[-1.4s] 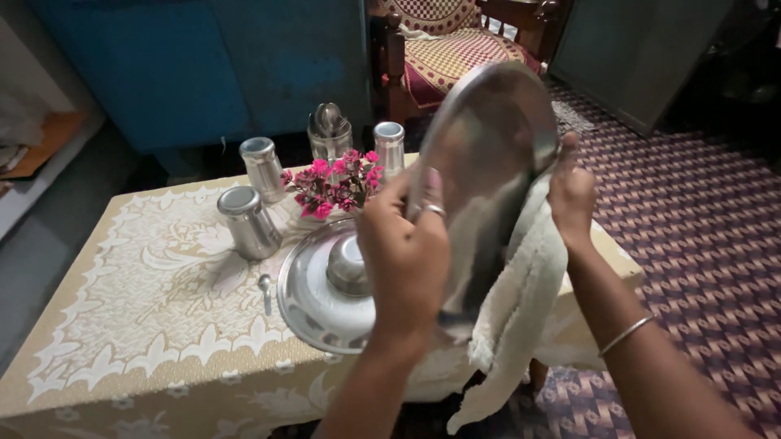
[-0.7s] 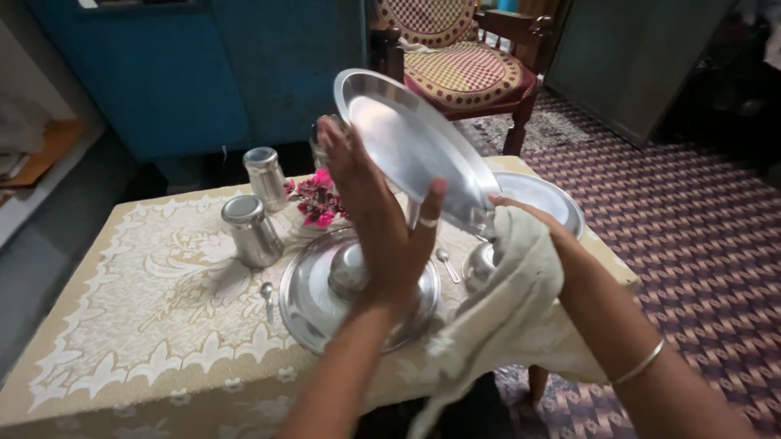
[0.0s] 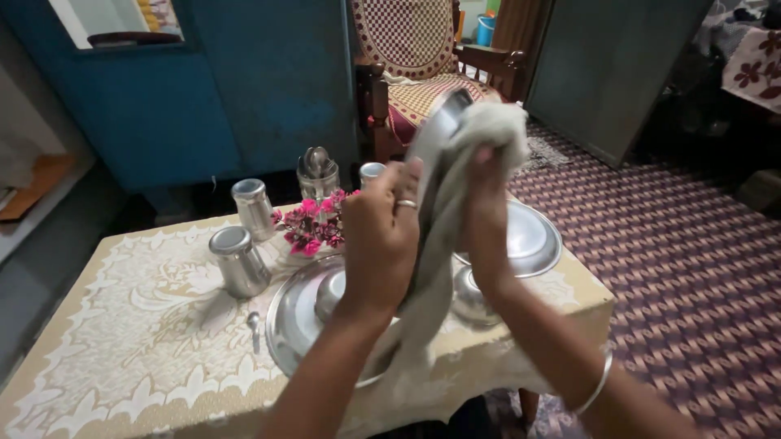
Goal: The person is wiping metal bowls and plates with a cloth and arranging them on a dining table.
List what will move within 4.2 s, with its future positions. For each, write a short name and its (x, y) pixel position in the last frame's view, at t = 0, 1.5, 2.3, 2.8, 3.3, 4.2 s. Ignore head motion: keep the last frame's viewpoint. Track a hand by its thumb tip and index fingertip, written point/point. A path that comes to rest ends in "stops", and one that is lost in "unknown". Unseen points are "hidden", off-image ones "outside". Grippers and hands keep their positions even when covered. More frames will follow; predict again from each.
large steel plate: (430, 183) (434, 208) (411, 249) (387, 236) (372, 257) (381, 256)
off-white cloth: (451, 207) (410, 179) (442, 185) (465, 218) (413, 215) (433, 231)
left hand: (414, 172)/(417, 179) (369, 179)/(385, 198) (388, 190)/(389, 204) (364, 188)/(367, 220) (356, 197)/(359, 212) (378, 176)/(377, 201)
right hand: (483, 160)/(459, 156) (403, 158)/(395, 158) (428, 129)/(410, 105) (432, 134)/(416, 123) (373, 163)/(375, 145) (412, 143)/(404, 132)

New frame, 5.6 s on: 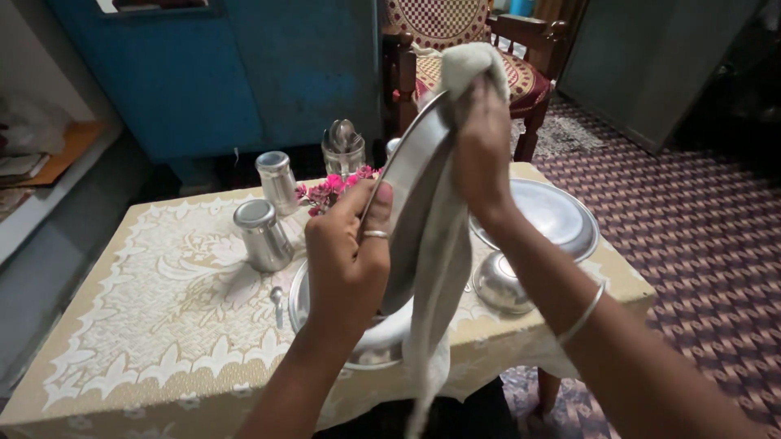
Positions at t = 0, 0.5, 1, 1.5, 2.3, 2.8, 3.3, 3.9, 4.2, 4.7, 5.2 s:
large steel plate: (417, 201) (430, 211) (420, 222) (433, 263) (446, 226) (374, 186) (220, 209) (137, 302) (111, 268) (135, 294) (154, 279)
off-white cloth: (445, 219) (474, 240) (477, 211) (472, 209) (498, 236) (464, 303) (346, 350) (238, 370) (202, 362) (224, 384) (232, 384)
left hand: (388, 187)/(399, 205) (393, 200)/(410, 219) (383, 213)/(396, 240) (433, 193)/(446, 191) (419, 211)/(414, 238) (282, 205)/(315, 257) (69, 278)/(143, 255) (30, 415)/(76, 380) (77, 387)/(104, 369) (72, 397)/(92, 383) (73, 341)/(79, 326)
right hand: (477, 85)/(451, 85) (512, 80)/(485, 108) (493, 98)/(504, 69) (456, 128)/(436, 141) (525, 94)/(484, 95) (479, 187)/(449, 201) (378, 208)/(351, 213) (209, 278)/(203, 281) (160, 272)/(177, 259) (212, 295)/(210, 290) (226, 299)/(215, 300)

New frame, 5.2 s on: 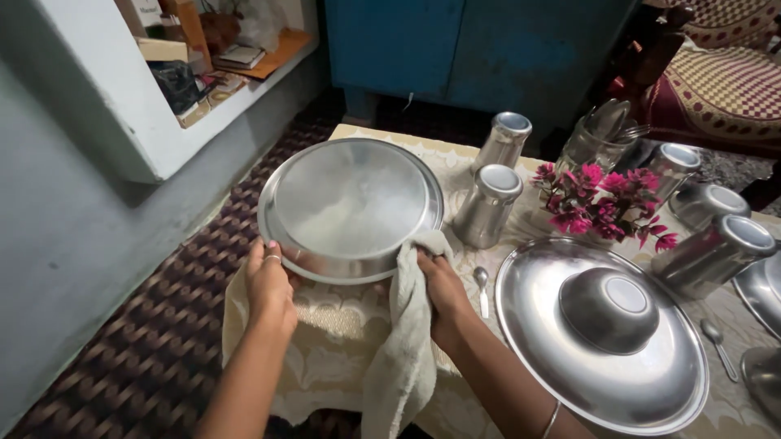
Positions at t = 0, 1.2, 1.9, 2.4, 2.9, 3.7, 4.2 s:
large steel plate: (350, 207) (350, 224) stops
off-white cloth: (406, 341) (438, 336) (441, 342) (437, 346) (431, 350) (428, 354) (428, 342)
left hand: (271, 243)/(274, 229) (297, 259)/(263, 238) (293, 260)/(263, 220) (290, 272)/(270, 218) (298, 272)/(267, 226) (292, 270)/(267, 227) (302, 256)/(282, 222)
right hand: (418, 253)/(403, 249) (427, 261)/(449, 222) (436, 248)/(449, 229) (434, 247)/(459, 229) (421, 266)/(434, 235) (416, 271)/(431, 243) (423, 270)/(437, 236)

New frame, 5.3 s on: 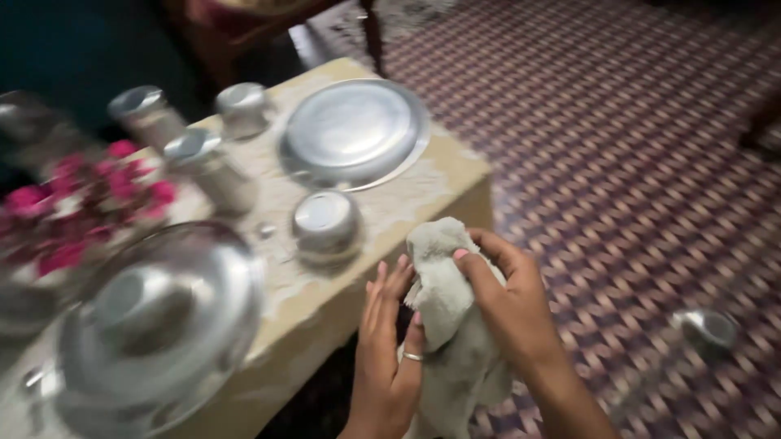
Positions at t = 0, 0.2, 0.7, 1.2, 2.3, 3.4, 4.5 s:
off-white cloth: (451, 311) (530, 310) (580, 300) (559, 283) (553, 260) (559, 235) (539, 257)
small steel bowl: (708, 332) (708, 332) (708, 332) (708, 332) (698, 247) (712, 226) (711, 262)
left hand: (421, 315)/(409, 263) (521, 320)/(512, 268) (569, 272)/(554, 241) (567, 290)/(559, 263) (577, 298)/(556, 245) (584, 241)/(570, 198) (569, 271)/(570, 231)
right hand: (458, 256)/(444, 240) (548, 248)/(532, 239) (647, 267)/(646, 276) (643, 296)/(669, 281) (643, 308)/(691, 276) (641, 280)/(695, 266) (645, 295)/(701, 284)

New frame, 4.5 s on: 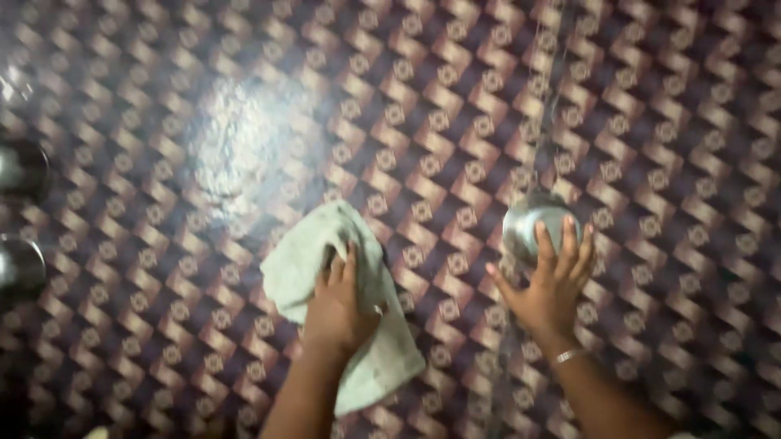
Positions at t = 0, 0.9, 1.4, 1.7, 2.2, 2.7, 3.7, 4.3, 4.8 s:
off-white cloth: (342, 299) (366, 285) (382, 276) stops
small steel bowl: (541, 229) (538, 231) (499, 208) (448, 197) stops
small steel bowl: (20, 168) (20, 168) (20, 168) (20, 168) (20, 168) (20, 168) (165, 127) (257, 152) (388, 227)
small steel bowl: (17, 266) (17, 266) (17, 266) (17, 266) (17, 266) (17, 266) (143, 219) (229, 222) (340, 251)
left hand: (384, 311)/(349, 240) (378, 258)/(342, 209) (348, 285)/(292, 253) (293, 256)/(247, 250) (237, 247)/(192, 250) (177, 235)/(119, 261) (186, 223)/(126, 236) (276, 249)/(219, 251) (371, 280)/(329, 262)
right hand: (487, 264)/(540, 219) (497, 251)/(540, 204) (484, 210)/(505, 179) (236, 218)/(218, 176) (193, 246)/(180, 181) (179, 232)/(166, 170) (165, 189)/(142, 144) (259, 214)/(241, 169) (386, 269)/(388, 221)

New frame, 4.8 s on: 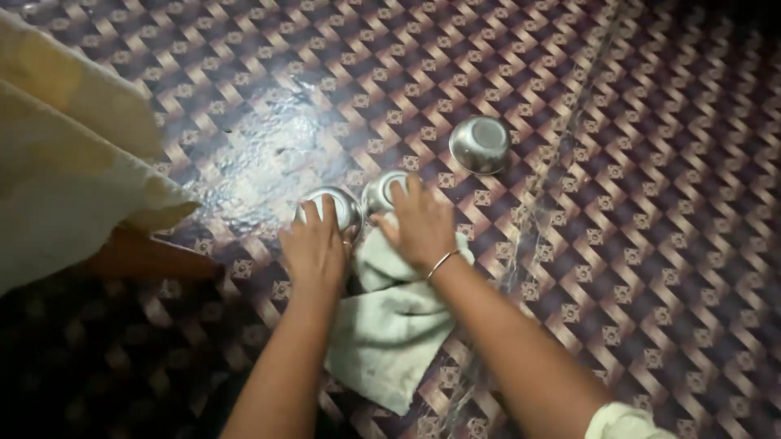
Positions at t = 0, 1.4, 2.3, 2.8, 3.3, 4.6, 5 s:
small steel bowl: (389, 195) (370, 203) (370, 203) hidden hidden hidden hidden
small steel bowl: (328, 212) outside hidden hidden hidden hidden hidden

